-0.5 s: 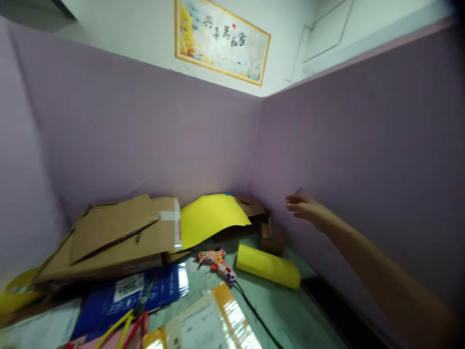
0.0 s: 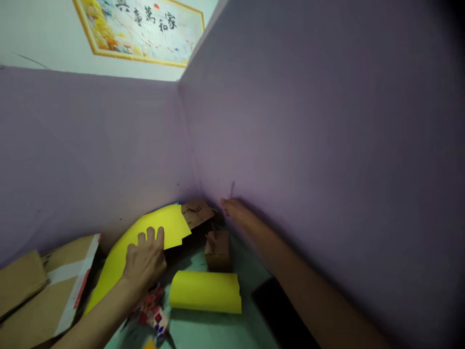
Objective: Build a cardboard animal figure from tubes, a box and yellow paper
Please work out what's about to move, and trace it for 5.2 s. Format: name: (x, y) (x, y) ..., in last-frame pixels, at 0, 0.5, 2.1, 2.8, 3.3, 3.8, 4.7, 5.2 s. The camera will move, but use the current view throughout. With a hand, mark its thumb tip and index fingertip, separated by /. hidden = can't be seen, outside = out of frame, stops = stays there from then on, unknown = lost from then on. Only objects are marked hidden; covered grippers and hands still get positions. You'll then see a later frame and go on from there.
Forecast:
orange and brown cardboard piece with shipping label: (149, 345) (149, 345) (149, 345) outside outside outside outside outside
large yellow paper sheets: (142, 242) (140, 223) (137, 251) stops
left hand: (156, 248)/(159, 233) (158, 229)/(153, 224) outside/(70, 330) outside unknown

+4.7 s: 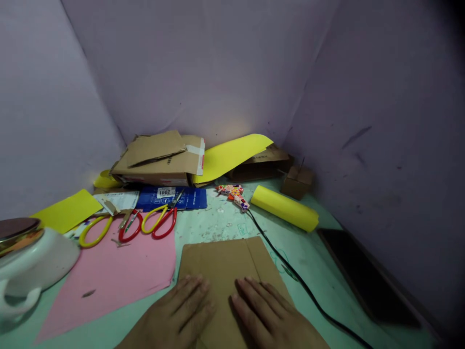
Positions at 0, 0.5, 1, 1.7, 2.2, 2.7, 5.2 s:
orange and brown cardboard piece with shipping label: (225, 286) (227, 284) (226, 278) (229, 283) (229, 288) (230, 285) (226, 313)
left hand: (185, 317)/(217, 305) (203, 328)/(230, 302) (209, 323)/(219, 317) (201, 323)/(216, 318) (207, 348)/(217, 337) (210, 325)/(214, 347) unknown
right hand: (246, 326)/(230, 301) (240, 317)/(231, 298) (247, 316)/(239, 317) (272, 323)/(252, 315) (246, 348)/(242, 343) (242, 325)/(240, 330) outside/(250, 326)

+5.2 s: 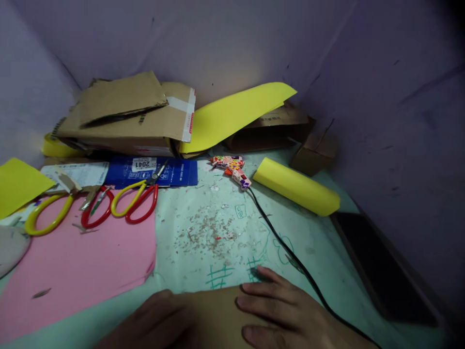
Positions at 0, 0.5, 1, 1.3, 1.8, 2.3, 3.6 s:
orange and brown cardboard piece with shipping label: (214, 318) (213, 320) (222, 309) outside (217, 325) (222, 276) (202, 347)
right hand: outside/(244, 339) (266, 346)/(246, 333) (260, 326)/(252, 299) outside/(249, 339) outside/(240, 321) unknown

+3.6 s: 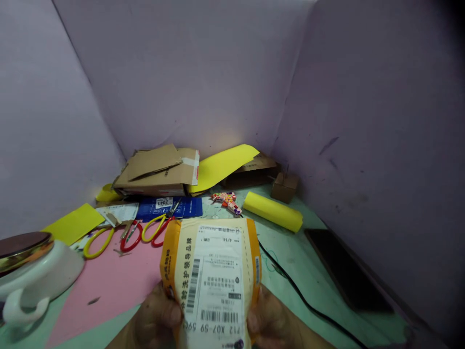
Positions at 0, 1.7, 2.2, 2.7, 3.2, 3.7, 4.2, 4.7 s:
orange and brown cardboard piece with shipping label: (213, 281) (215, 278) (212, 290) (219, 297) (220, 287) (220, 305) (219, 305) (218, 295)
left hand: (182, 326)/(207, 291) (205, 334)/(207, 347) (177, 333)/(197, 319) (187, 328)/(211, 314) (198, 313)/(206, 309) (197, 314)/(210, 313) unknown
right hand: (248, 336)/(214, 296) (226, 325)/(223, 333) (232, 338)/(225, 340) (248, 326)/(228, 310) (243, 301)/(233, 298) (250, 336)/(236, 332) (241, 330)/(231, 324) (242, 300)/(235, 308)

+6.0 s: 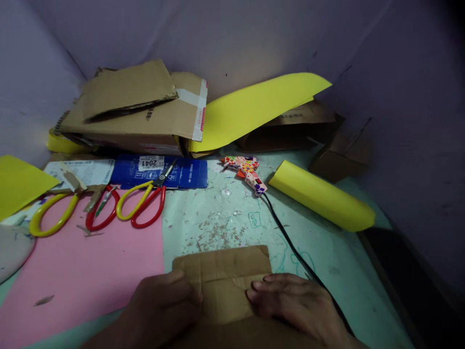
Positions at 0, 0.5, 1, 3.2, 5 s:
orange and brown cardboard piece with shipping label: (225, 299) (225, 296) (231, 277) (176, 243) hidden
left hand: (201, 321)/(203, 323) (211, 346)/(220, 319) unknown
right hand: (257, 305)/(252, 311) outside/(231, 338) (255, 300)/(244, 269) unknown

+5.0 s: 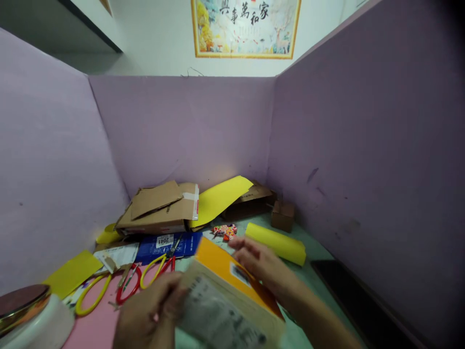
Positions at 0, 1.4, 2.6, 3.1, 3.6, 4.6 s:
orange and brown cardboard piece with shipping label: (229, 301) (208, 278) (222, 338) (222, 330) (220, 313) (204, 264)

